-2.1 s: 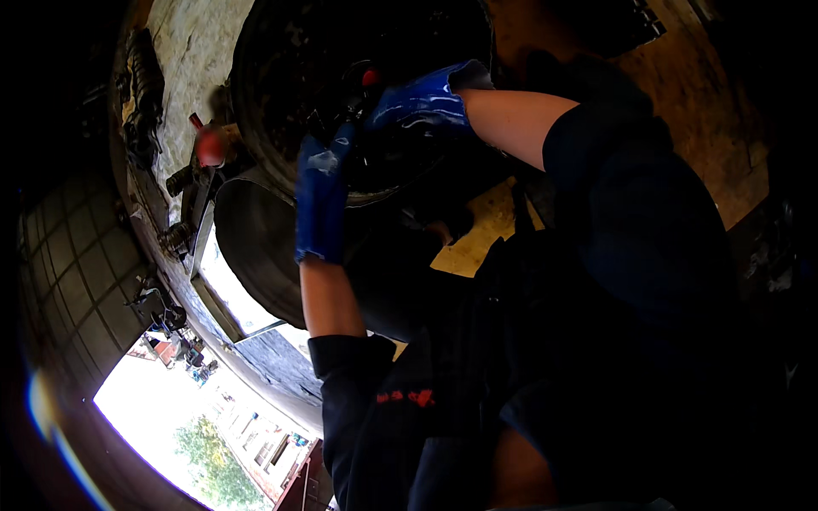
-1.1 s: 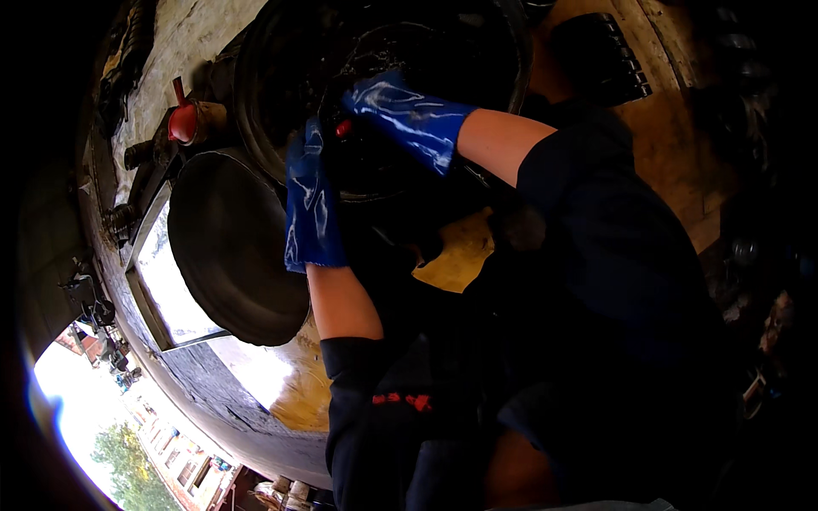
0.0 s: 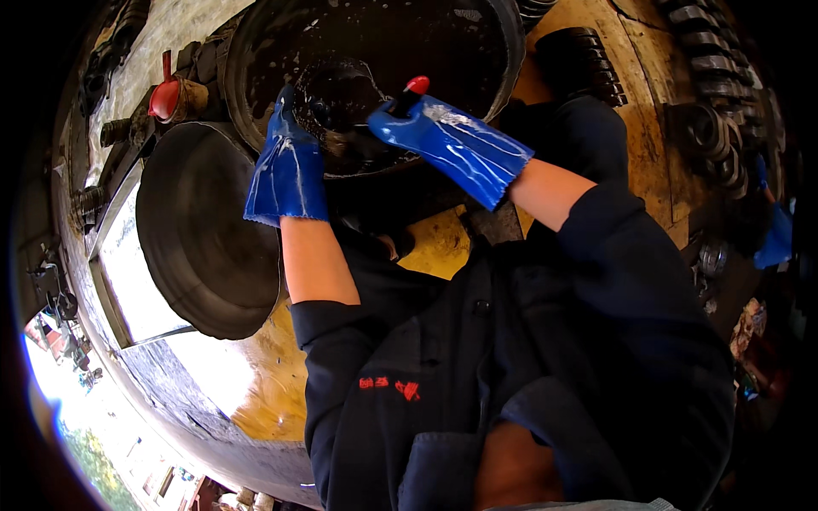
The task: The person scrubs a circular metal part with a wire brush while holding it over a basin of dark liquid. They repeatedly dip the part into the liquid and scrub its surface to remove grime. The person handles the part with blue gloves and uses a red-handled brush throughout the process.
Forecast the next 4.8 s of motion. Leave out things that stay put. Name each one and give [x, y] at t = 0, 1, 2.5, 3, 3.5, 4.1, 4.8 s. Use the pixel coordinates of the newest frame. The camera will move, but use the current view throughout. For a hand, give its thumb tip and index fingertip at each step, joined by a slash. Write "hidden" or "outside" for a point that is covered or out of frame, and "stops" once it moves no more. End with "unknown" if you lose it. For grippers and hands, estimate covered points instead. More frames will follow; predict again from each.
red-tipped black-handled brush: [397, 110] [409, 66] [386, 105] [347, 109] [382, 85] [424, 37] [443, 8]
C-shaped dark metal part: [323, 105] [329, 107] [322, 109] [319, 118] [343, 111] [370, 105] [391, 89]
left hand: [281, 89]/[296, 85] [294, 92]/[305, 90] [300, 113]/[300, 103] [297, 100]/[314, 94] [303, 78]/[330, 83] [357, 81]/[346, 85] [395, 109]/[389, 88]
right hand: [374, 125]/[381, 130] [395, 70]/[404, 77] [376, 120]/[384, 136] [343, 96]/[339, 84] [369, 94]/[382, 95] [393, 71]/[395, 73] [413, 16]/[414, 24]

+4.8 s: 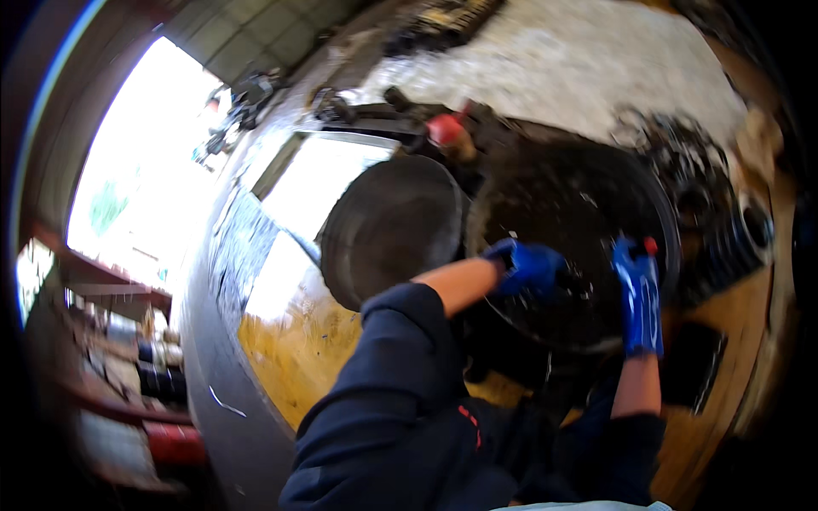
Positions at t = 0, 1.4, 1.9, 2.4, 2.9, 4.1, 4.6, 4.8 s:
red-tipped black-handled brush: [636, 253] [591, 275] [554, 231] [600, 229] [598, 253] [565, 241] [532, 316] [559, 311]
C-shaped dark metal part: [562, 284] [537, 252] [529, 276] [543, 268] [532, 261] [522, 257] stops
left hand: [552, 297]/[562, 281] [519, 277]/[519, 255] [545, 290]/[547, 278] [543, 298]/[541, 288] [535, 283]/[539, 269] [499, 220]/[519, 222] stops
right hand: [616, 245]/[613, 250] [585, 278]/[585, 286] [544, 238]/[552, 245] [590, 232]/[591, 243] [591, 246]/[589, 246] [548, 233]/[544, 244] [528, 312]/[529, 306] [554, 310]/[558, 308]

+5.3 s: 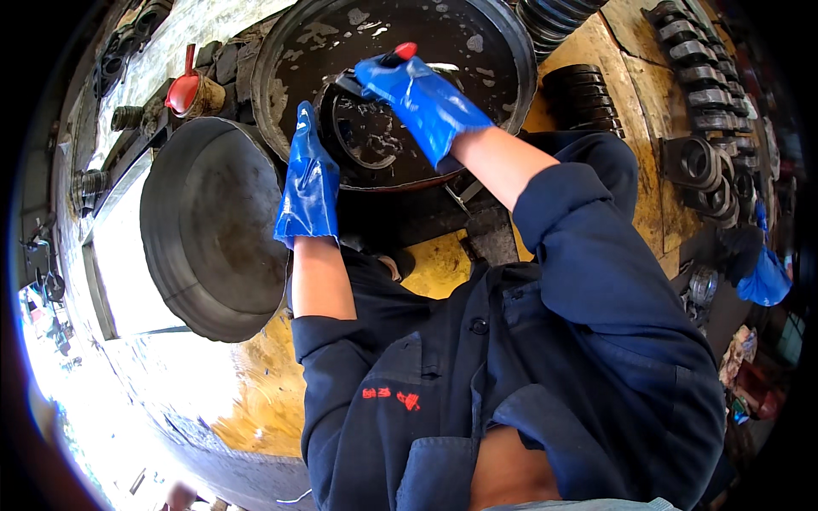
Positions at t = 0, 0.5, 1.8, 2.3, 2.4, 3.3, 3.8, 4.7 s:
red-tipped black-handled brush: [372, 73] [417, 159] [406, 85] [418, 89] [419, 89] [410, 55] [415, 77] [384, 83]
C-shaped dark metal part: [343, 128] [342, 125] [346, 122] [346, 123] [342, 125] [352, 117] [363, 121] [345, 136]
left hand: [299, 103]/[322, 97] [295, 112]/[315, 106] [304, 111]/[317, 107] [308, 110]/[323, 108] [307, 110]/[323, 109] [309, 103]/[331, 105] [372, 81]/[371, 76] [372, 143]/[357, 117]
right hand: [369, 79]/[372, 86] [412, 162]/[406, 158] [402, 79]/[403, 94] [406, 87]/[412, 100] [409, 87]/[413, 99] [399, 62]/[398, 76] [406, 89]/[406, 95] [370, 79]/[363, 84]

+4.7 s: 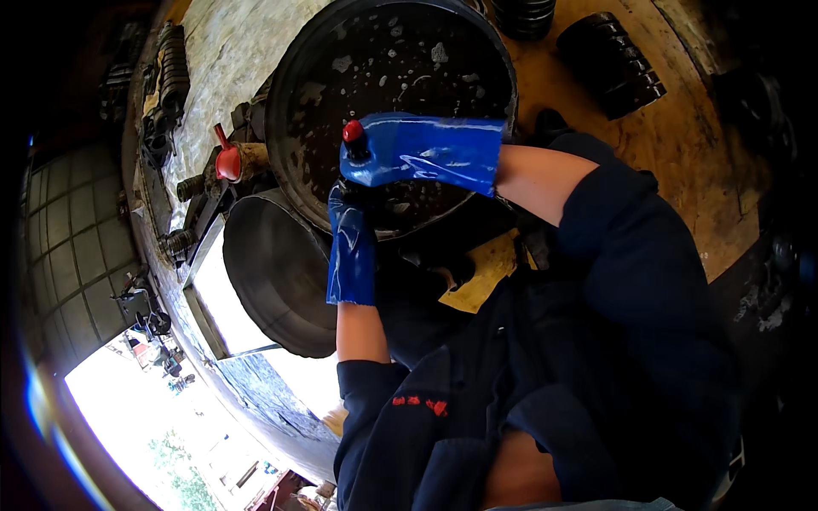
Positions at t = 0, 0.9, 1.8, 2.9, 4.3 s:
red-tipped black-handled brush: [357, 152] [388, 89] [404, 116] [405, 96] [349, 150]
C-shaped dark metal part: [357, 192] [356, 161] [359, 167] [362, 159] [360, 193]
left hand: [382, 191]/[364, 169] [360, 178]/[347, 165] [354, 172]/[344, 165] [305, 177]/[334, 159] [324, 184]/[347, 174]
right hand: [337, 161]/[342, 157] [371, 104]/[383, 113] [385, 128]/[394, 138] [383, 113]/[385, 121] [340, 164]/[359, 168]

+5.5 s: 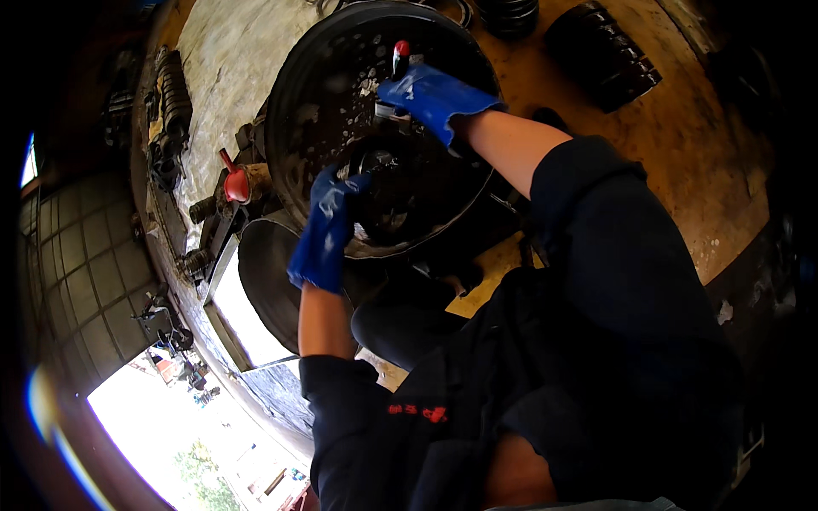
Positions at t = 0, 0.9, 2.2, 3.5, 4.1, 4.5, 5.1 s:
red-tipped black-handled brush: [396, 86] [382, 97] [354, 121] [384, 179] [385, 160] [380, 89] [350, 103]
C-shaped dark metal part: [363, 179] [366, 184] [344, 186] [347, 189] [359, 200] [363, 180] [357, 186]
left hand: [368, 182]/[360, 168] [395, 218]/[375, 197] [348, 206]/[333, 195] [348, 197]/[339, 192] [359, 168]/[352, 162] [371, 199]/[356, 181] [382, 220]/[357, 198]
right hand: [386, 101]/[390, 103] [362, 100]/[381, 111] [348, 138]/[356, 148] [387, 200]/[390, 198] [398, 162]/[402, 154] [366, 97]/[380, 106] [332, 111]/[358, 119]

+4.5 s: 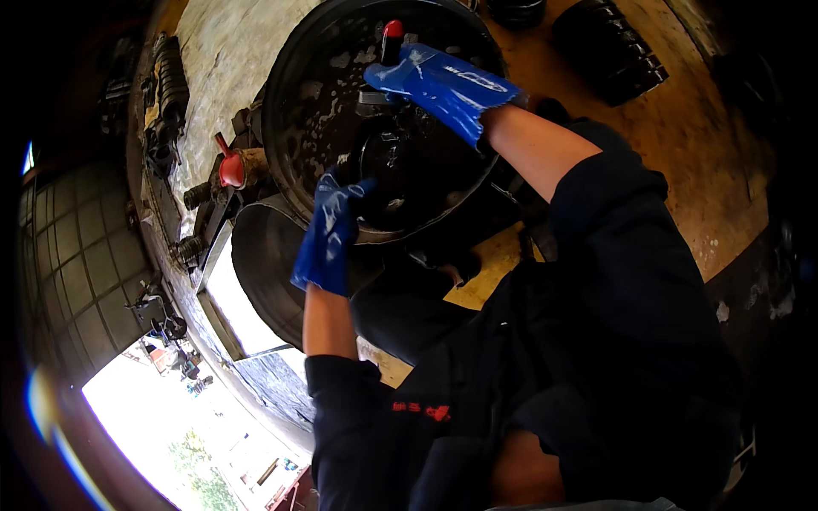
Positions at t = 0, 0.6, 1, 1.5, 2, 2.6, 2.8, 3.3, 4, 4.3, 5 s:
red-tipped black-handled brush: [385, 69] [353, 83] [375, 76] [369, 101] [369, 102] [383, 130] [367, 175] [387, 159] [377, 83] [328, 155] [397, 96]
C-shaped dark metal part: [362, 164] [355, 170] [359, 157] [349, 170] [347, 171] [345, 179] [346, 179] [364, 178] [358, 171] [355, 197] [360, 165]
left hand: [370, 183]/[354, 165] [381, 206]/[355, 182] [366, 181]/[350, 166] [334, 192]/[336, 185] [350, 188]/[340, 180] [347, 190]/[342, 182] [349, 185]/[342, 178] [356, 167]/[349, 163] [366, 178]/[358, 164] [374, 194]/[361, 179] [373, 194]/[358, 181]
right hand: [369, 76]/[384, 87] [333, 90]/[360, 100] [363, 91]/[383, 94] [355, 120]/[369, 129] [363, 113]/[370, 123] [381, 136]/[394, 133] [369, 166]/[355, 165] [401, 180]/[398, 184] [367, 98]/[379, 104] [328, 175]/[344, 166] [387, 99]/[396, 104]

